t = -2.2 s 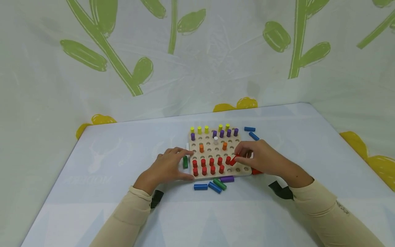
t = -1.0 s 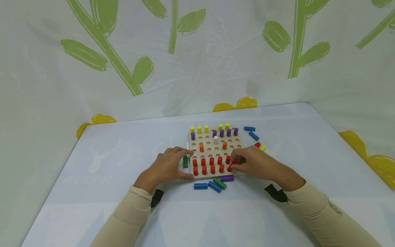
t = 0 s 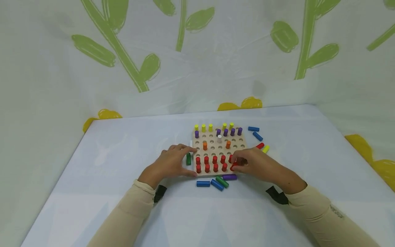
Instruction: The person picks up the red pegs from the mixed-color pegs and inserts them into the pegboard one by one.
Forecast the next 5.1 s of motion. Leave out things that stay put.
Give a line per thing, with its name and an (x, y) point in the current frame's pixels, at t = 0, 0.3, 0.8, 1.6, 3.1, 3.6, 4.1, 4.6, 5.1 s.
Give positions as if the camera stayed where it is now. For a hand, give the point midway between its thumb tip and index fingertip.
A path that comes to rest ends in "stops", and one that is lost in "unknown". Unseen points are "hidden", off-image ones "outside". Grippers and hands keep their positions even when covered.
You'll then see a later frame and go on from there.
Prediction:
red wooden peg: (260, 146) (260, 146) (260, 146) (260, 146) (257, 148) (256, 145) (252, 143) (251, 144) (245, 150)
right hand: (231, 170) (231, 170) (234, 166) (253, 147) (253, 152) (252, 149) (248, 147) (248, 148) (245, 151)

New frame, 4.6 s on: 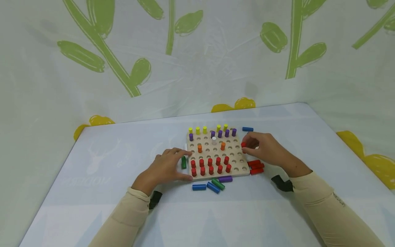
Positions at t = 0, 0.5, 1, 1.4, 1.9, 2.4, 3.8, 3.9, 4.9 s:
red wooden peg: (245, 145) (240, 151) (236, 156) (236, 158) stops
red wooden peg: (254, 163) (254, 163) (254, 163) (254, 163) (254, 163) (254, 163) (254, 159) (254, 159) (247, 154)
right hand: (242, 149) (240, 152) (237, 156) (236, 159) (234, 160) (247, 160) (249, 163) (249, 163) (245, 158)

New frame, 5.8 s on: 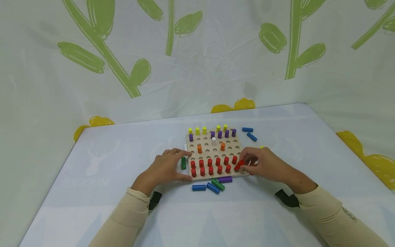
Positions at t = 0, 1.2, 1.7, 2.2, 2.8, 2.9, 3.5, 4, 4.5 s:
right hand: (240, 167) (237, 169) (239, 167) (249, 160) (256, 165) (257, 166) (256, 166) (253, 165) (251, 163)

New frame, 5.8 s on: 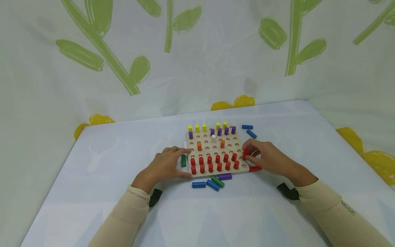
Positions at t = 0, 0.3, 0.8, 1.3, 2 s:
right hand: (243, 156) (242, 158) (241, 159) (249, 159) (250, 173)

